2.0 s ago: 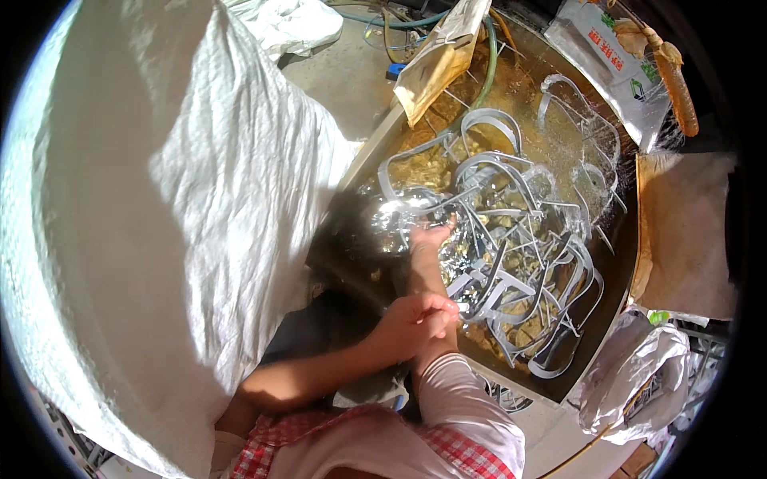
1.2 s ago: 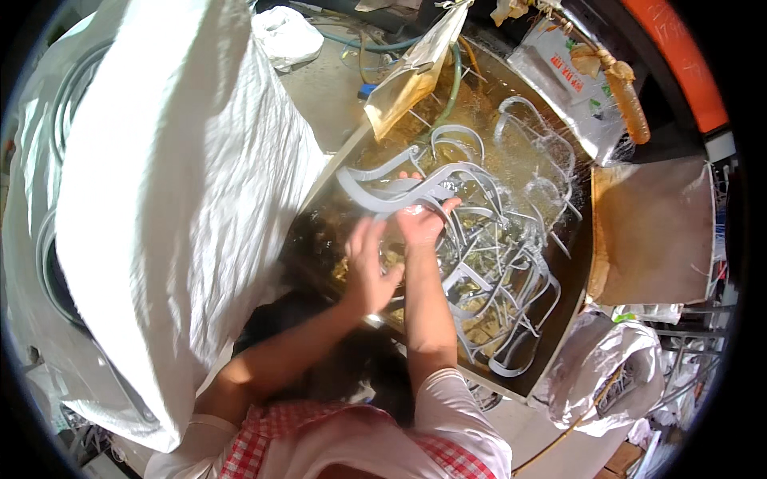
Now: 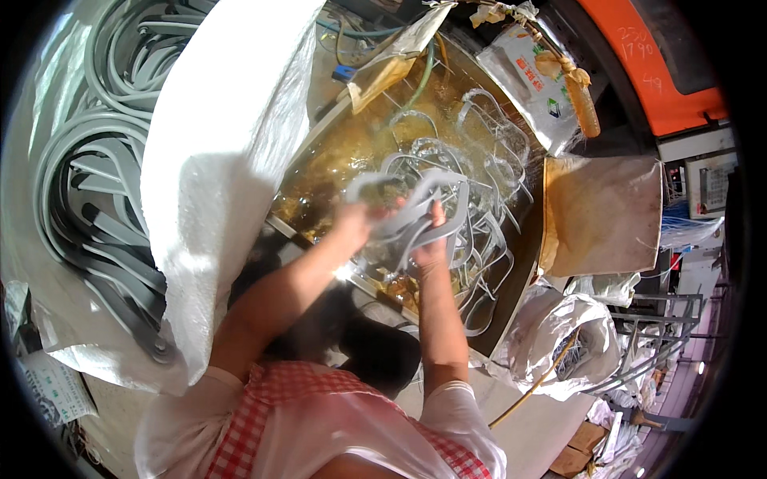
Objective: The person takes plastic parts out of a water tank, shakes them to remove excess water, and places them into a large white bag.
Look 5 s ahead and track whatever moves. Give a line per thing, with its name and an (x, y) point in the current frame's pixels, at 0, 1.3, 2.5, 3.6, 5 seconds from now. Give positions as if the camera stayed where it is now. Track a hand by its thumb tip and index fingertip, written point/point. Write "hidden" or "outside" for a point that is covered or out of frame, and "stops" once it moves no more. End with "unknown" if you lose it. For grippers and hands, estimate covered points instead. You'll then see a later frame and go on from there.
bunch of gray plastic handles: (407, 210) (394, 208) (377, 170) (413, 230) (435, 164)
left hand: (358, 203)/(344, 190) (388, 181)/(402, 188) (405, 218)/(399, 206) (414, 279)/(436, 253) (386, 176)/(380, 154)
right hand: (448, 200)/(414, 192) (466, 213)/(427, 209) (457, 229)/(460, 214) (430, 205)/(436, 168) (446, 184)/(443, 178)

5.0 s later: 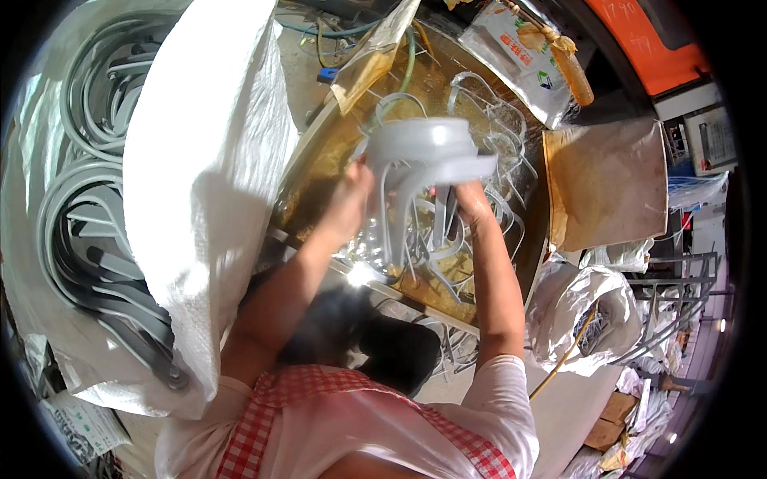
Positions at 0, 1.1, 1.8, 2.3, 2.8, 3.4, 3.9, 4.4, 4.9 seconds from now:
bunch of gray plastic handles: (422, 153) (433, 182) hidden (240, 18) (245, 57) (219, 65) (196, 51) (158, 60) (158, 60)
bunch of gray plastic handles: hidden hidden hidden hidden hidden hidden hidden (375, 244) (371, 228)
left hand: (372, 175)/(364, 153) (385, 227)/(368, 174) unknown
right hand: (437, 171)/(434, 165) (420, 225)/(427, 206) unknown

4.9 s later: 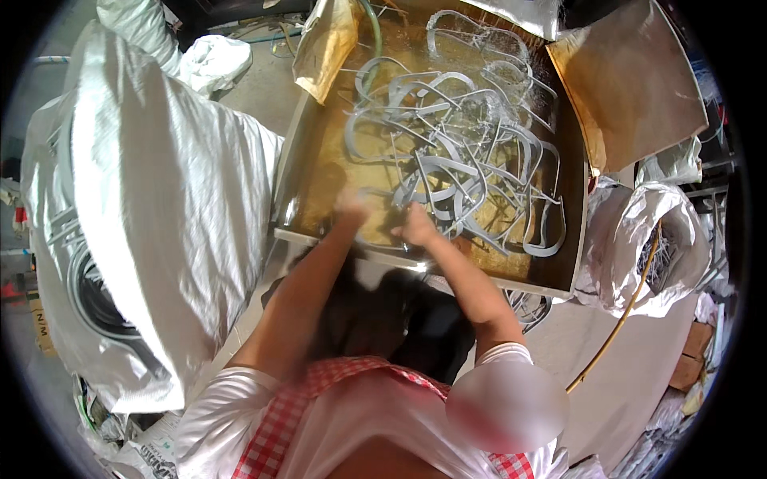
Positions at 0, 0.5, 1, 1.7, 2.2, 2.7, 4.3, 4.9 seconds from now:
bunch of gray plastic handles: (389, 201) (386, 201) (337, 178) (349, 169) (323, 162) (315, 144) (343, 137) (353, 143)
left hand: (371, 201)/(345, 183) (393, 194)/(394, 194) (351, 168)/(355, 165) (370, 173)/(375, 167) (329, 150)/(337, 139) (346, 152)/(338, 139) (376, 156)/(376, 146) (386, 172)/(389, 148)
right hand: (393, 231)/(407, 204) (404, 193)/(404, 194) (476, 161)/(475, 153) (427, 177)/(441, 159) (381, 212)/(390, 189) (385, 202)/(387, 194) (488, 195)/(488, 195) (453, 189)/(474, 168)

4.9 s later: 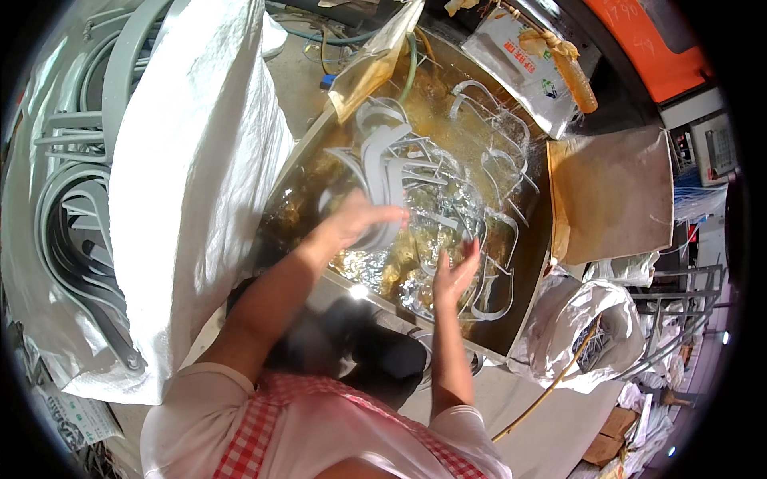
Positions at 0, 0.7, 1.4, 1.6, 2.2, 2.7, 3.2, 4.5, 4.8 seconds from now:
bunch of gray plastic handles: (378, 180) (397, 237) (420, 161) (416, 156) (386, 145) (387, 164) (494, 213) hidden hidden
left hand: (402, 217)/(406, 196) (401, 233)/(419, 211) (389, 194)/(383, 170) (385, 194)/(380, 186) (370, 185)/(363, 181) (361, 200)/(357, 205) (437, 248)/(422, 180) unknown
right hand: (439, 246)/(462, 234) (413, 206)/(409, 195) (444, 199)/(445, 198) (450, 196)/(451, 188) (444, 233)/(425, 214) (515, 260)/(518, 251) (504, 273)/(524, 245) (170, 393)/(134, 369) (202, 367)/(185, 363)

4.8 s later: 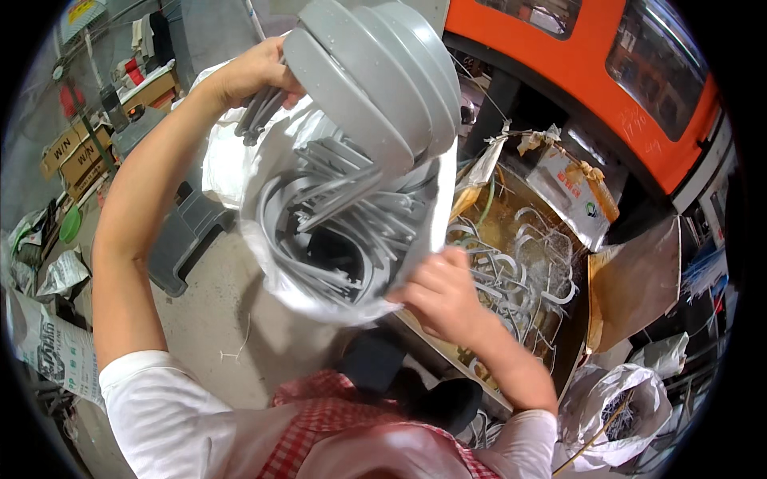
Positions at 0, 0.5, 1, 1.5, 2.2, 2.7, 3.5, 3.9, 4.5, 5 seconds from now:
bunch of gray plastic handles: (366, 96) (365, 227) (397, 215) stops
bunch of gray plastic handles: hidden hidden hidden hidden hidden hidden hidden hidden (467, 280) (472, 298)
gray plastic handle with sprue: hidden hidden (570, 288) (570, 288) (563, 285) (538, 248) (527, 253) hidden hidden hidden
left hand: (309, 77)/(317, 68) (334, 174)/(369, 156) (332, 199)/(392, 155) (454, 350)/(459, 342) (452, 346)/(457, 336) (455, 345)/(459, 335) (450, 352)/(454, 341) (451, 354)/(458, 341) (448, 351)/(450, 339) (457, 326)/(457, 311)
right hand: (400, 306)/(399, 296) (393, 276)/(395, 274) (441, 306)/(453, 285) (521, 332)/(521, 331) (550, 296)/(548, 300) (550, 254)/(559, 252) (532, 256)/(536, 258) (517, 252)/(524, 247) (438, 284)/(455, 267) (463, 322)/(465, 324)

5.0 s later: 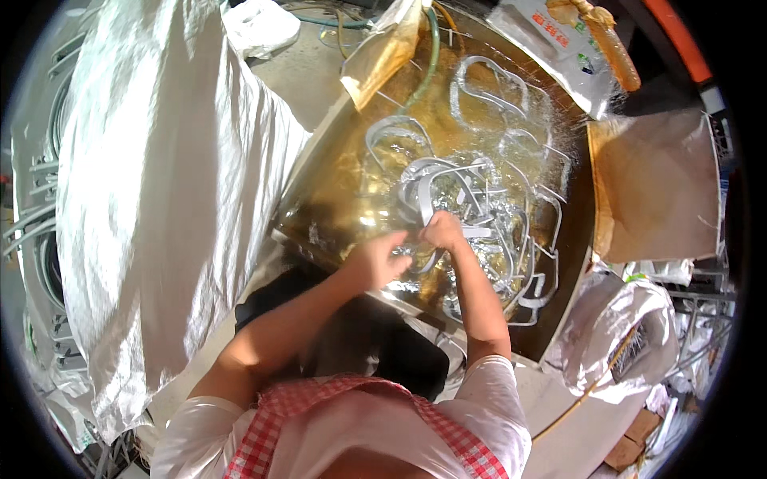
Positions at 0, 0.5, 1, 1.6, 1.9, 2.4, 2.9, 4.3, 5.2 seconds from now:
bunch of gray plastic handles: (431, 198) (433, 204) (450, 221) (384, 207) (352, 179) (382, 212) (374, 207) (394, 192) (408, 219)
left hand: (404, 262)/(403, 235) (415, 212)/(417, 205) (403, 220)/(412, 199) (411, 220)/(407, 198) (371, 222)/(377, 200) (352, 294)/(371, 280) (358, 285)/(367, 267) (420, 231)/(415, 215) (431, 275)/(450, 236)
right hand: (425, 233)/(428, 235) (425, 268)/(428, 243) (494, 224)/(495, 215) (400, 239)/(415, 213) (459, 236)/(447, 240) (463, 227)/(423, 230) (490, 218)/(480, 212) (527, 221)/(530, 225) (484, 212)/(479, 170)

